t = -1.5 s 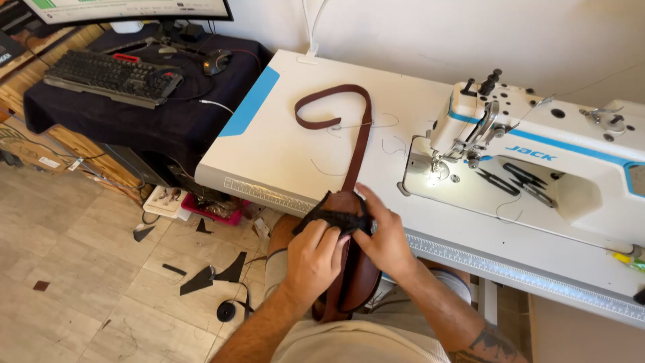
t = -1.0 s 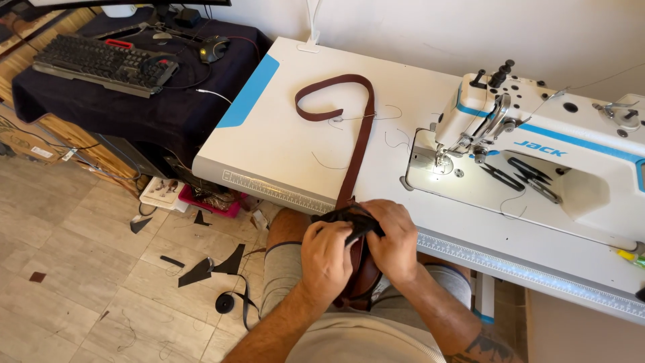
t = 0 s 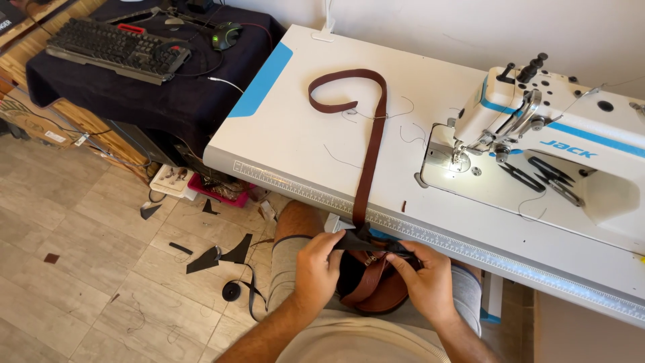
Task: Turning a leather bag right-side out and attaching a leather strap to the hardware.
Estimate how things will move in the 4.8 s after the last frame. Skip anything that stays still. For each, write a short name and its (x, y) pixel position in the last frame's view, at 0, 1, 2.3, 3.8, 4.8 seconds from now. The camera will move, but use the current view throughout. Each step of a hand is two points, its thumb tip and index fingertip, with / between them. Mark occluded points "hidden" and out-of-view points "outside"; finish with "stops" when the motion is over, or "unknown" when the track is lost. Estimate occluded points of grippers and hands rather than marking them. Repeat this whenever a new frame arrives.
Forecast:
brown leather bag with long strap: (371, 274) (369, 285) (351, 288) (397, 306) (378, 271)
left hand: (333, 249)/(344, 230) (372, 251)/(354, 264) (370, 241)/(362, 254) (375, 300)/(381, 299) (346, 243)/(367, 239)
right hand: (390, 256)/(391, 245) (383, 266)/(395, 258) (369, 293)/(359, 299) (424, 321)/(439, 323) (472, 232)/(478, 229)

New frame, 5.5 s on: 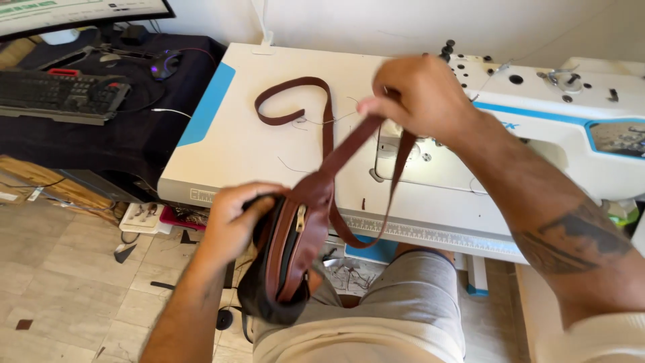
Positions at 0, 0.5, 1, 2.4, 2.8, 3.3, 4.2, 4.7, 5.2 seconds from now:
brown leather bag with long strap: (288, 250) (259, 160) (296, 146) (308, 217) (306, 222) (309, 230) (317, 242) (313, 268) (313, 260)
left hand: (273, 197)/(288, 190) (214, 125)/(217, 107) (287, 185)/(278, 158) (283, 185)/(291, 183) (284, 191)/(290, 195) (288, 206)/(297, 194) (305, 224)/(313, 208) (329, 229)/(320, 228) (305, 244)/(305, 214)
right hand: (358, 108)/(383, 99) (286, 28)/(272, 2) (290, 205)/(292, 163) (316, 211)/(316, 199) (315, 219)/(308, 198) (322, 227)/(313, 205) (331, 230)/(312, 219) (339, 234)/(298, 237) (335, 248)/(306, 238)

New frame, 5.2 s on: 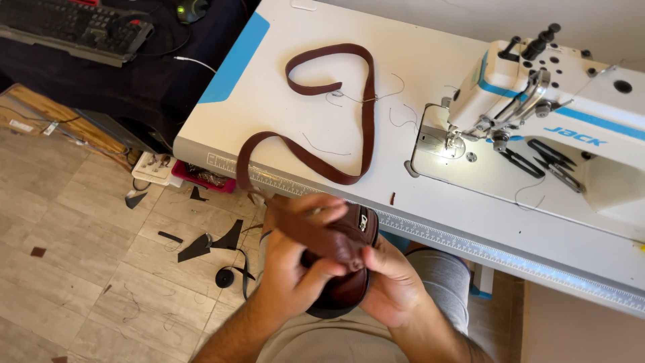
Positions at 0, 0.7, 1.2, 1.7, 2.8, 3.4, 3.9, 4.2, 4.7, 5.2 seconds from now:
brown leather bag with long strap: (343, 262) (333, 249) (330, 245) (331, 245) (329, 251) (326, 255) (328, 245) (318, 244) stops
left hand: (340, 248)/(343, 211) (285, 206)/(300, 224) (288, 192)/(300, 217) (293, 189)/(303, 219) (304, 176)/(308, 212) (300, 175)/(307, 216) (306, 172)/(312, 208) (295, 169)/(306, 204) stops
right hand: (368, 250)/(332, 230) (332, 272)/(320, 227) (329, 268)/(317, 215) (322, 249)/(324, 220) (330, 267)/(320, 234) (316, 288)/(311, 262) (326, 257)/(318, 238) (320, 244)/(310, 231) (321, 231)/(316, 218) (337, 242)/(319, 216)

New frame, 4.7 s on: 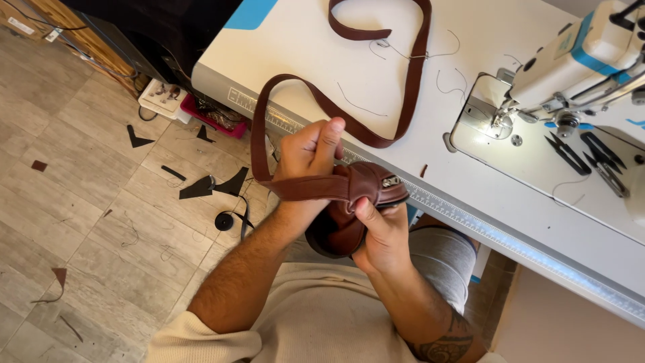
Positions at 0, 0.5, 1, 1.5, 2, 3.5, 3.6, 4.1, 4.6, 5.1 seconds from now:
right hand: (359, 192)/(353, 178) (367, 207)/(348, 177) (361, 198)/(350, 170) (355, 202)/(353, 192) (356, 199)/(355, 182) (353, 194)/(352, 181) (352, 192)/(351, 178) (354, 187)/(358, 178) (349, 190)/(349, 170) (353, 191)/(356, 172)

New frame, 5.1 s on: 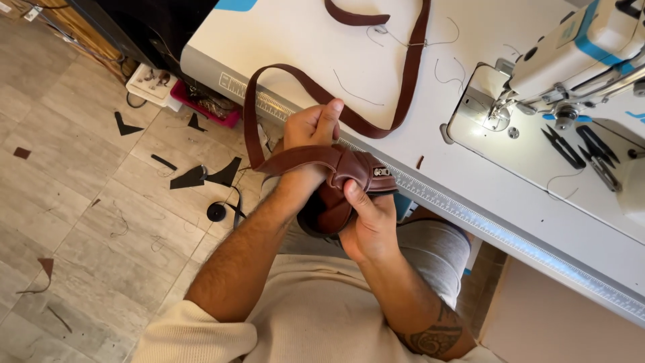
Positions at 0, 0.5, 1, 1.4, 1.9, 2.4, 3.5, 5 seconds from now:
brown leather bag with long strap: (345, 188) (346, 192) (345, 199) (356, 206) (362, 223) (370, 152) (350, 146) (383, 181)
left hand: (339, 100)/(340, 136) (341, 100)/(339, 138) (334, 108)/(338, 146) (297, 154)/(317, 177) (292, 203)/(317, 183) outside/(243, 327) (314, 169)/(290, 187) (362, 130)/(336, 161)
right hand: (349, 180)/(352, 160) (345, 190)/(346, 175) (362, 204)/(349, 166) (349, 228)/(350, 169) (353, 263)/(359, 208) (339, 178)/(344, 195) (331, 217)/(339, 167) (345, 230)/(378, 176)

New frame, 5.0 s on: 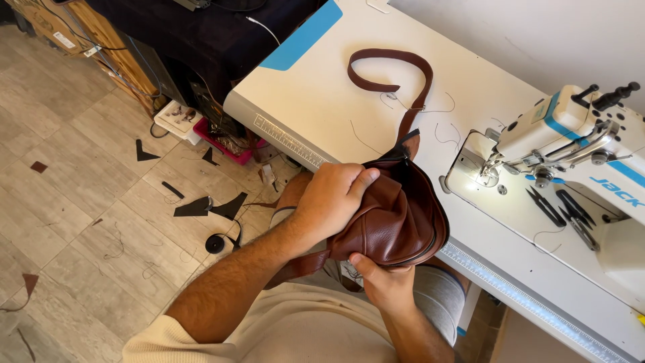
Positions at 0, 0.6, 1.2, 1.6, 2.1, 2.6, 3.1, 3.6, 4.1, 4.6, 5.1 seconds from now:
brown leather bag with long strap: (391, 214) (387, 215) (391, 217) (395, 222) (399, 219) (361, 241) (350, 296) (346, 303) (344, 284) (351, 256) (337, 261)
left hand: (377, 169)/(351, 193) (378, 167)/(353, 192) (381, 167)/(355, 193) (385, 172)/(362, 194) (373, 266)/(341, 259) (362, 210)/(379, 189) (351, 258)/(362, 247) (347, 291)/(332, 284) (359, 265)/(331, 257) (357, 234)/(366, 200) (339, 224)/(331, 227)
right hand: (354, 254)/(386, 210) (357, 261)/(375, 213) (363, 264)/(380, 213) (365, 278)/(383, 222) (424, 203)/(463, 157) (387, 215)/(382, 194) (359, 278)/(371, 280) (358, 293)/(367, 291) (365, 286)/(377, 287) (385, 246)/(378, 241) (376, 244)/(364, 241)

